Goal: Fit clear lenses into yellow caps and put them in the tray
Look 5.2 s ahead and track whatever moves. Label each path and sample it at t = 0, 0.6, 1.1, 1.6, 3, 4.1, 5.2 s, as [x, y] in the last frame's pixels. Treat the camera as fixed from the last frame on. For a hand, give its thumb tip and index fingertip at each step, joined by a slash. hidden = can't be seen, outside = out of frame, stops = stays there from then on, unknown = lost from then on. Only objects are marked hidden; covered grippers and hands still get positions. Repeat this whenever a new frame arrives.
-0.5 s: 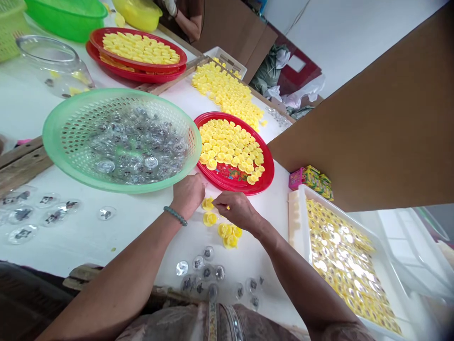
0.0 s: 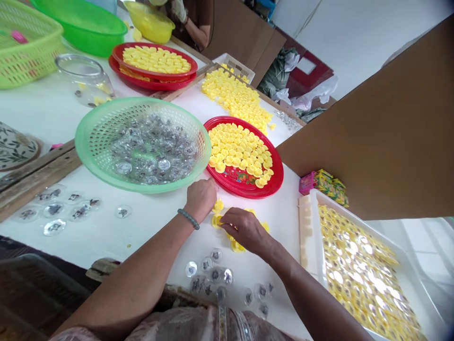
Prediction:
left hand: [212, 188]/[209, 188] [213, 188]/[210, 188] [218, 193]/[220, 192] [237, 195]/[231, 200] [123, 246]/[126, 244] [146, 241]/[150, 240] [175, 247]/[183, 244]
right hand: [223, 224]/[219, 229] [227, 176]/[221, 177] [231, 178]/[230, 176] [255, 229]/[246, 224] [240, 206]/[237, 209] [270, 216]/[262, 210] [297, 235]/[289, 226]

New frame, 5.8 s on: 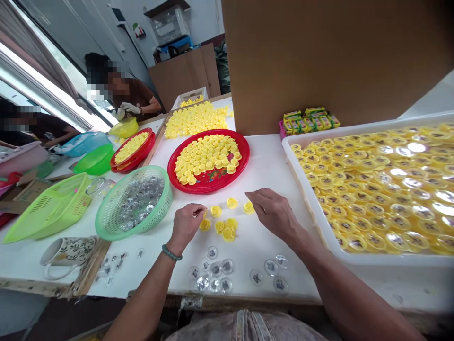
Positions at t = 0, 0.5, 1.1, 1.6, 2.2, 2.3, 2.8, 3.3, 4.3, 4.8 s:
yellow plastic cap: [228, 233] [228, 233] [226, 232] [228, 231] [230, 234] [230, 237] [233, 242] [233, 241] [233, 239] [242, 244]
clear lens with dark print: hidden hidden hidden hidden hidden hidden [246, 274] [238, 245] [252, 261] [255, 247]
left hand: [202, 211]/[207, 210] [209, 219]/[210, 215] [216, 232]/[222, 224] [209, 234]/[216, 223] [227, 237]/[232, 233] [224, 238]/[233, 237] [225, 243]/[243, 240] [236, 249]/[238, 246] [237, 250]/[236, 247] [242, 246]/[248, 239]
right hand: [256, 199]/[245, 196] [246, 208]/[240, 202] [228, 238]/[226, 229] [233, 234]/[229, 223] [233, 277]/[226, 273] [229, 280]/[222, 278] [244, 272]/[243, 267] [244, 244]/[243, 241] [248, 263]/[243, 248] [257, 252]/[249, 240]

